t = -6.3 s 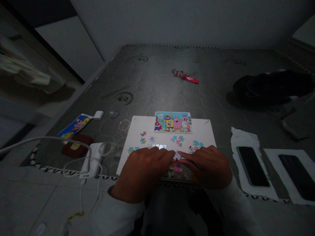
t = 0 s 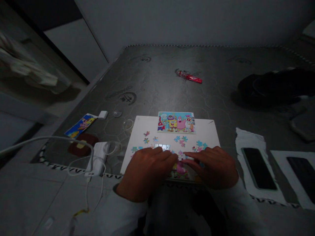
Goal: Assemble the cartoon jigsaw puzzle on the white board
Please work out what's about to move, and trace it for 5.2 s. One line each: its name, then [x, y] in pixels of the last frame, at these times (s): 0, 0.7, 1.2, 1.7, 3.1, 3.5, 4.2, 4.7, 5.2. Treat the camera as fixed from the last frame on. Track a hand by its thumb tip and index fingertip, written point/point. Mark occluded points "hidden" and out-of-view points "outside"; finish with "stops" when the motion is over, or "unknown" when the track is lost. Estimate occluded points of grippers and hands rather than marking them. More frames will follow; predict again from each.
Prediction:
left hand: [170, 160]/[173, 161] [165, 154]/[164, 154] [172, 151]/[168, 152] [171, 149]/[169, 150] [132, 142]/[137, 136] [130, 145]/[132, 140] [131, 162]/[135, 156] [131, 164]/[132, 160] [132, 156]/[137, 152]
right hand: [185, 160]/[186, 155] [199, 150]/[197, 149] [201, 150]/[200, 149] [203, 150]/[200, 149] [197, 144]/[198, 153] [195, 144]/[199, 151] [193, 144]/[199, 151] stops

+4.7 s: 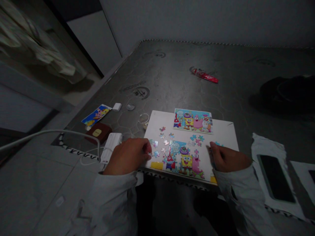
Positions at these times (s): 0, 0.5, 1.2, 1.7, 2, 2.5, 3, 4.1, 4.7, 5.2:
left hand: [147, 156]/[148, 153] [149, 149]/[153, 146] [162, 148]/[159, 147] [158, 142]/[157, 141] [152, 142]/[156, 143] [152, 137]/[152, 137] [152, 134]/[152, 133] [152, 134]/[150, 132] [158, 147]/[158, 144] [160, 146]/[159, 143]
right hand: [209, 145]/[212, 152] [209, 144]/[211, 152] [209, 145]/[211, 155] [209, 144]/[211, 154] [210, 144]/[211, 154] [209, 145]/[211, 153] [209, 145]/[211, 153] [210, 144]/[211, 153] [210, 145]/[211, 153] [244, 145]/[240, 162]

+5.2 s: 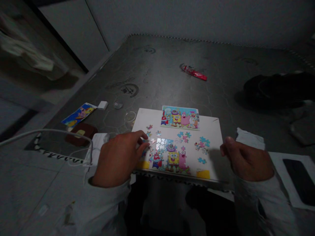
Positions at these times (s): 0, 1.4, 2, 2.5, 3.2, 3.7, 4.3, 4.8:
left hand: [146, 145]/[145, 142] [152, 142]/[148, 142] stops
right hand: [226, 139]/[223, 155] [209, 164]/[206, 148] [206, 167]/[203, 153] [204, 165]/[200, 149] [201, 165]/[199, 147] [199, 166]/[196, 149] [205, 166]/[201, 159] [204, 164]/[206, 163]

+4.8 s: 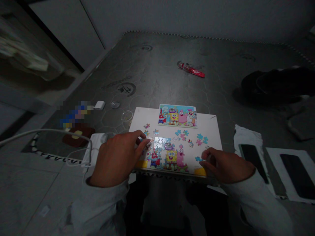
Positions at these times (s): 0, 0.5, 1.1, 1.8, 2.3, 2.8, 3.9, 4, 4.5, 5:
light blue puzzle piece: [198, 159] [197, 162] [214, 146] [211, 141] stops
left hand: [147, 141]/[144, 141] [148, 141]/[144, 141] [148, 141]/[144, 141] [148, 141]/[144, 141] [148, 141]/[144, 141] [148, 141]/[144, 141] [148, 142]/[144, 142] [147, 142]/[144, 142] [143, 140]/[143, 140] [134, 141]/[140, 140]
right hand: [202, 162]/[204, 160] [202, 163]/[203, 163] [215, 150]/[220, 152] [213, 144]/[217, 149] unknown

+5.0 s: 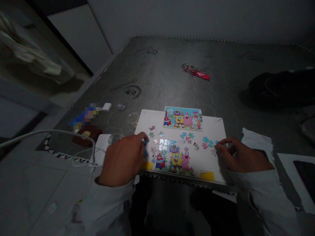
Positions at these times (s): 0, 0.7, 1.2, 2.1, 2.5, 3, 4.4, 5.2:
left hand: [140, 143]/[146, 142] [138, 137]/[135, 134] [142, 141]/[140, 140] [145, 140]/[144, 141] stops
right hand: [218, 145]/[221, 145] [218, 145]/[221, 146] [216, 148]/[218, 147] [213, 145]/[215, 143] [208, 147]/[210, 146] [207, 148]/[210, 146] [204, 147]/[208, 146] [204, 147]/[209, 147]

